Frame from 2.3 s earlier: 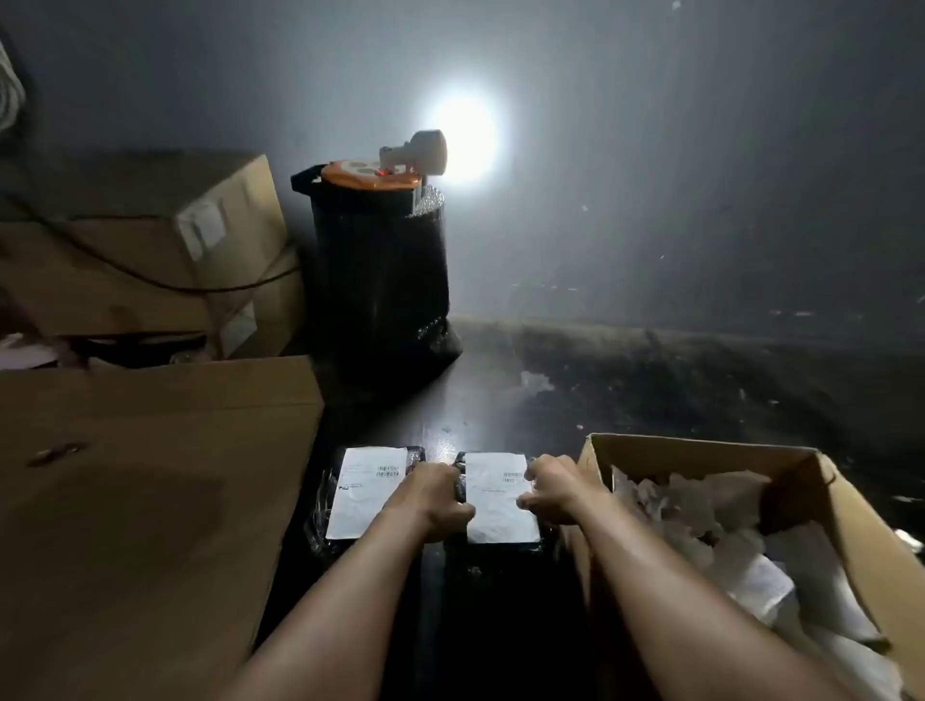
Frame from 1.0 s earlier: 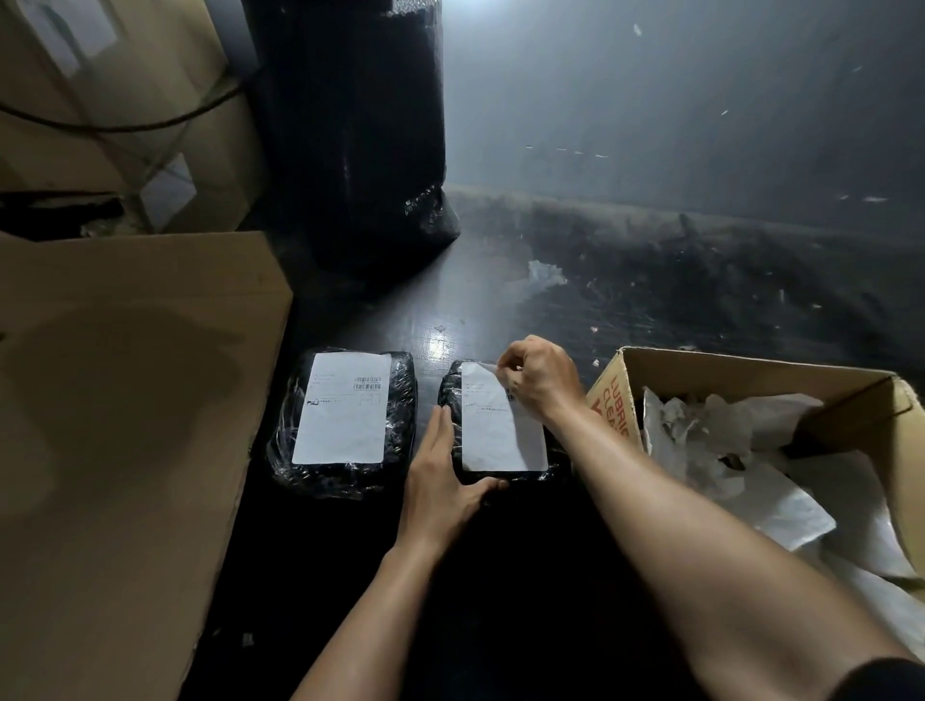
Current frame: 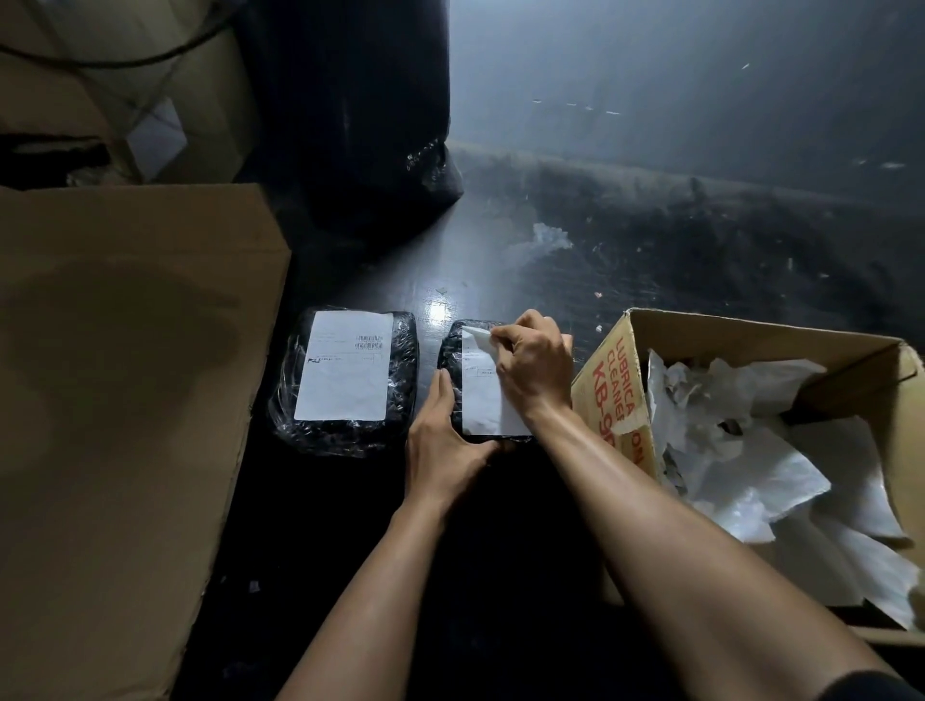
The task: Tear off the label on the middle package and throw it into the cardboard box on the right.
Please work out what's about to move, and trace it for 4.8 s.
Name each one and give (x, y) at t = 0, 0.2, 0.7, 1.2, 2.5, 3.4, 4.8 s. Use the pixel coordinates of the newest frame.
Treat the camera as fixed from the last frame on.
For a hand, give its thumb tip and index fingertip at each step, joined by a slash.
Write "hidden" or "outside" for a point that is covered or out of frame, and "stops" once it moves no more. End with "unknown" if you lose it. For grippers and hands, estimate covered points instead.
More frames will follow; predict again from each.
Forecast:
right hand: (497, 336)/(492, 341) (500, 342)/(489, 344) (495, 334)/(490, 326) (506, 360)/(493, 358) (496, 348)/(486, 349) (493, 351)/(487, 348) (516, 350)/(512, 346)

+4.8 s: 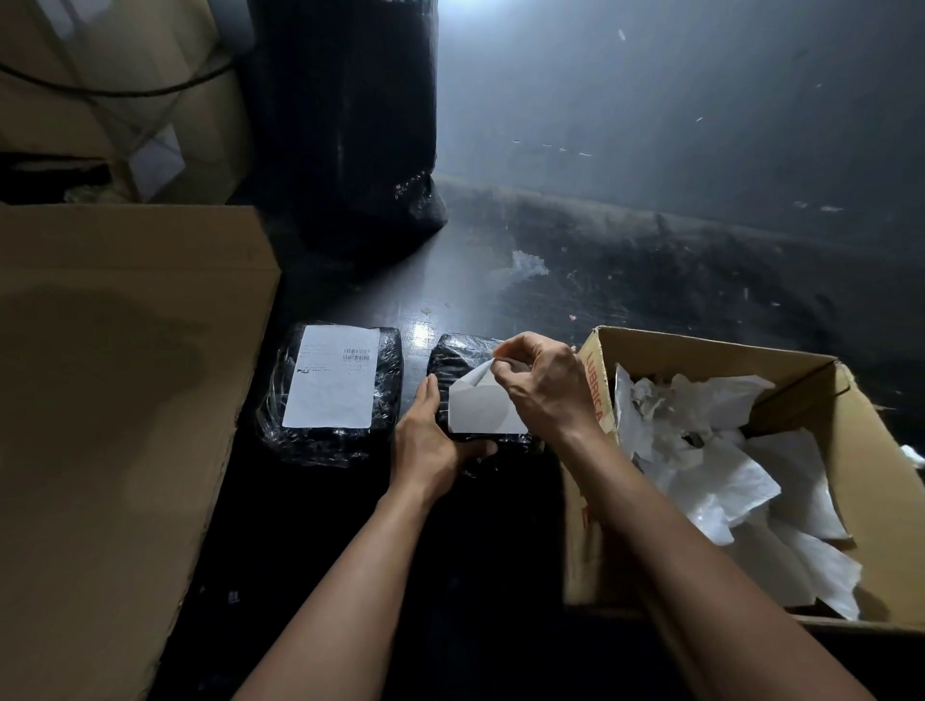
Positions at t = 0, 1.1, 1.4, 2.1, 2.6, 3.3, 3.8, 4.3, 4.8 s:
white paper label: (483, 402) (487, 401) (483, 402) (499, 401) (501, 400) (531, 379) (648, 400) (833, 483) (802, 498)
left hand: (500, 449)/(430, 377) (501, 452)/(429, 379) (502, 450)/(431, 377) (503, 451)/(431, 377) (503, 450)/(432, 376) (503, 449)/(430, 369) (550, 423)/(510, 351) (683, 499)/(637, 446) (659, 524)/(634, 442)
right hand: (494, 361)/(491, 357) (502, 359)/(499, 359) (492, 359)/(489, 362) (511, 352)/(509, 354) (511, 351)/(509, 351) (541, 331)/(542, 305) (653, 346)/(663, 349) (896, 436)/(854, 435) (835, 485)/(837, 481)

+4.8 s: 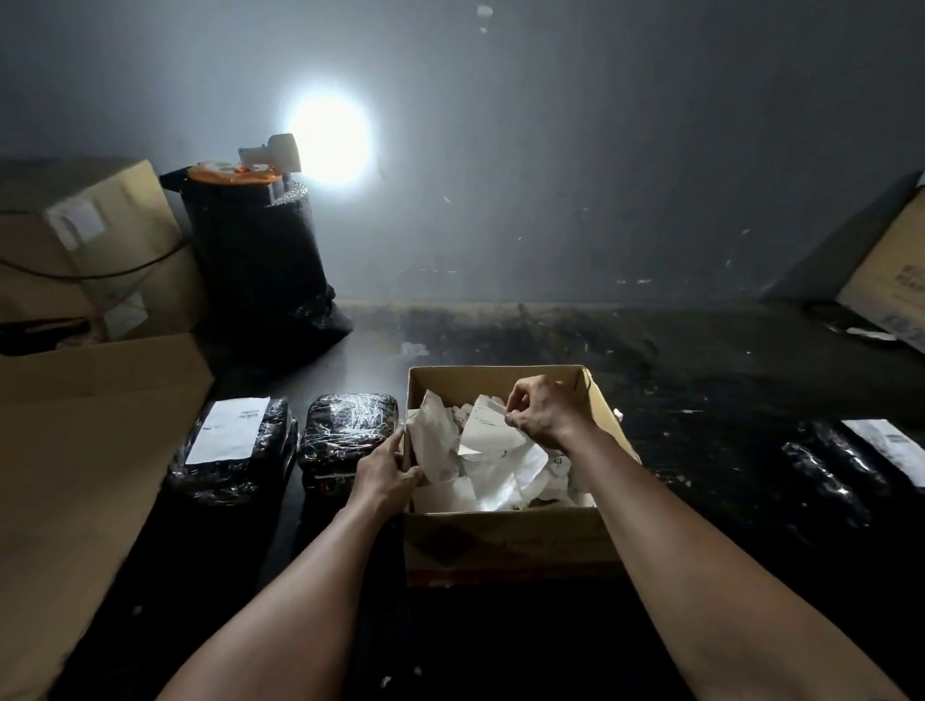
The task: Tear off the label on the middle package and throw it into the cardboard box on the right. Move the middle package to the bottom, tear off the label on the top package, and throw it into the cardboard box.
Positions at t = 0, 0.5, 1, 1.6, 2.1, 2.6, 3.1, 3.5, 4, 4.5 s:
black plastic-wrapped package: (350, 431) (350, 431) (350, 431) (348, 427) (362, 431) (347, 440) (321, 512) (327, 588) (328, 598) (340, 599)
left hand: (424, 471)/(410, 425) (423, 464)/(407, 419) (339, 436)/(325, 417) (311, 450)/(304, 433) (336, 449)/(304, 409) (320, 470)/(291, 421) (282, 565)/(251, 492) (288, 663)/(256, 571) (288, 677)/(248, 582) (289, 540)/(273, 508)
right hand: (508, 419)/(507, 415) (489, 411)/(492, 407) (378, 417)/(397, 406) (349, 454)/(369, 434) (360, 467)/(398, 409) (330, 476)/(381, 410) (297, 568)/(358, 479) (302, 658)/(367, 558) (311, 676)/(370, 567) (312, 557)/(342, 511)

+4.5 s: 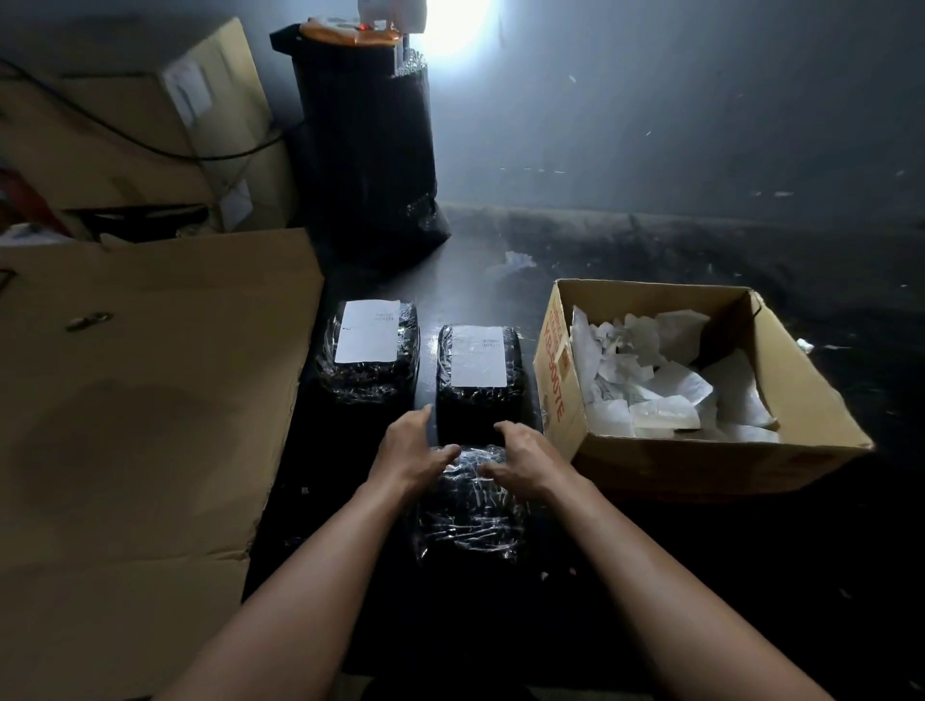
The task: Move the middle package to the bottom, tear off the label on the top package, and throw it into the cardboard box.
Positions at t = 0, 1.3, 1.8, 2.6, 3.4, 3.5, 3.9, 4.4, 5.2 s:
left hand: (461, 447)/(434, 414) (481, 392)/(434, 352) (478, 395)/(434, 354) (480, 396)/(436, 356) (475, 394)/(436, 361) (477, 394)/(436, 360) stops
right hand: (479, 463)/(497, 422) (495, 334)/(495, 332) (494, 326)/(490, 328) (471, 325)/(475, 325) (467, 328)/(468, 341) (471, 330)/(471, 335) (468, 327)/(470, 326) (471, 332)/(472, 330) (478, 324)/(476, 324)

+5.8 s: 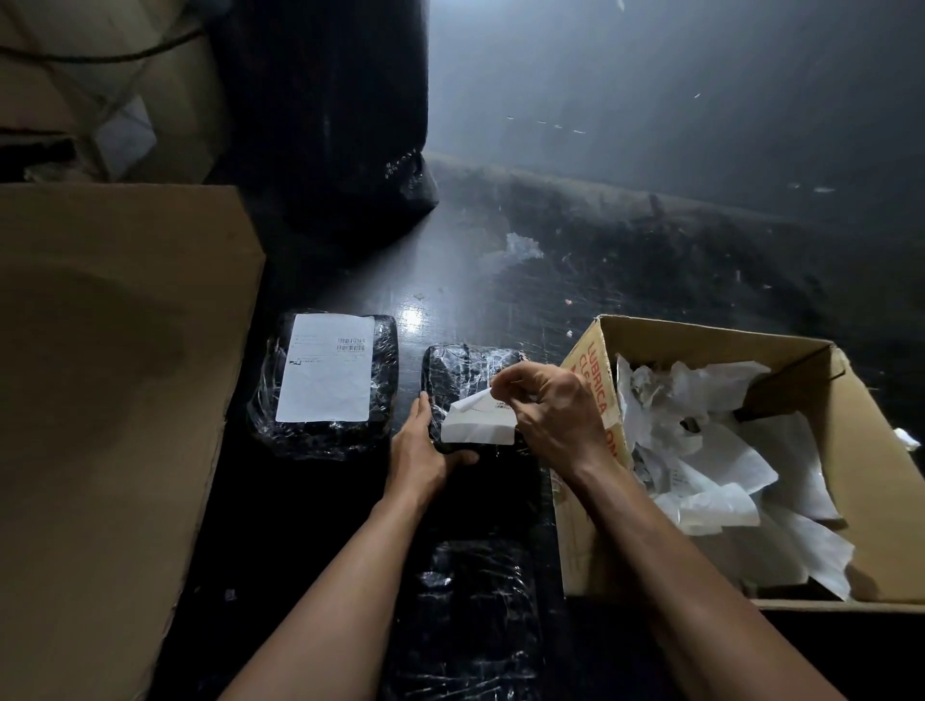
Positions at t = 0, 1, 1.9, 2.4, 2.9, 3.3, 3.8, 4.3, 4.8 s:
white paper label: (480, 419) (502, 390) (714, 436) (746, 476) (730, 481) (722, 461) (726, 461) (711, 485) (711, 485)
left hand: (484, 457)/(420, 394) (486, 460)/(423, 393) (658, 453)/(624, 398) (671, 513)/(659, 436) (664, 506)/(645, 437) (663, 506)/(654, 434) (661, 505)/(653, 436) (672, 492)/(652, 434) (540, 478)/(501, 423)
right hand: (505, 392)/(494, 386) (548, 358)/(537, 357) (810, 452)/(807, 466) (816, 496)/(825, 492) (797, 499)/(811, 490) (810, 484)/(805, 480) (795, 490)/(794, 484) (776, 486)/(771, 457) (598, 456)/(607, 419)

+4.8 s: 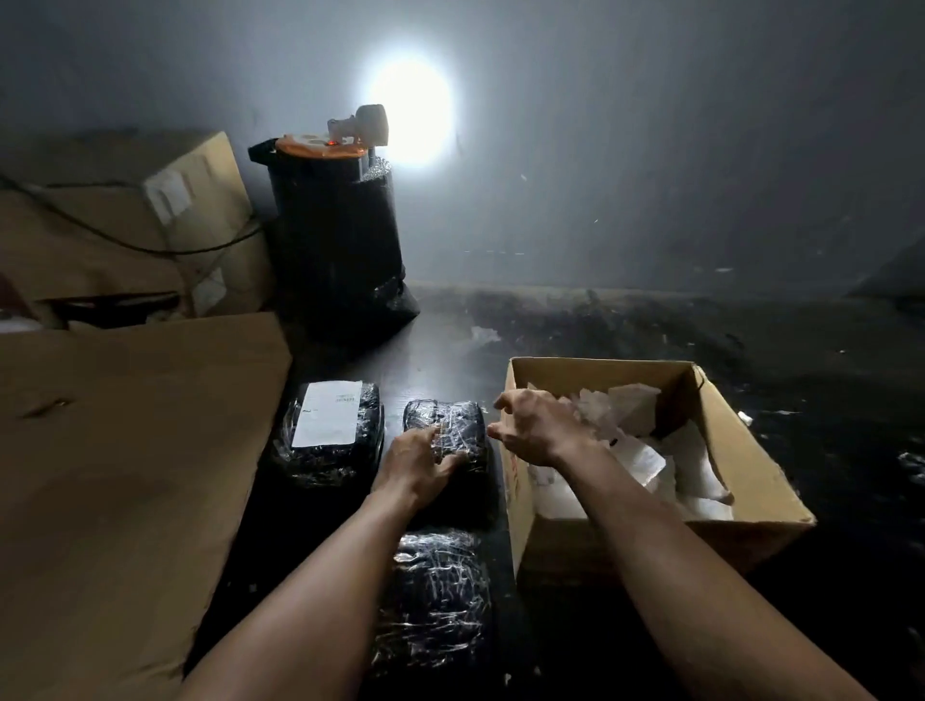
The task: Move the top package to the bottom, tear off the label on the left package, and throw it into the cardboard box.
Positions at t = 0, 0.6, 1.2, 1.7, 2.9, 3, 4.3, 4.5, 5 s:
black plastic-wrapped package: (444, 441) (442, 440) (449, 444) (448, 454) (430, 563) (428, 564) (447, 571) stops
left hand: (461, 453)/(438, 425) (424, 481)/(398, 444) (437, 472)/(398, 425) (431, 483)/(396, 435) (405, 657)/(361, 558) (403, 641)/(356, 558) (315, 447)/(303, 414) (317, 453)/(296, 405) (318, 445)/(285, 402)
right hand: (487, 425)/(498, 408) (450, 487)/(482, 430) (442, 480)/(490, 424) (439, 487)/(488, 433) (411, 676)/(478, 554) (403, 671)/(472, 549) (349, 413)/(363, 399) (350, 396)/(362, 393) (349, 383)/(348, 384)

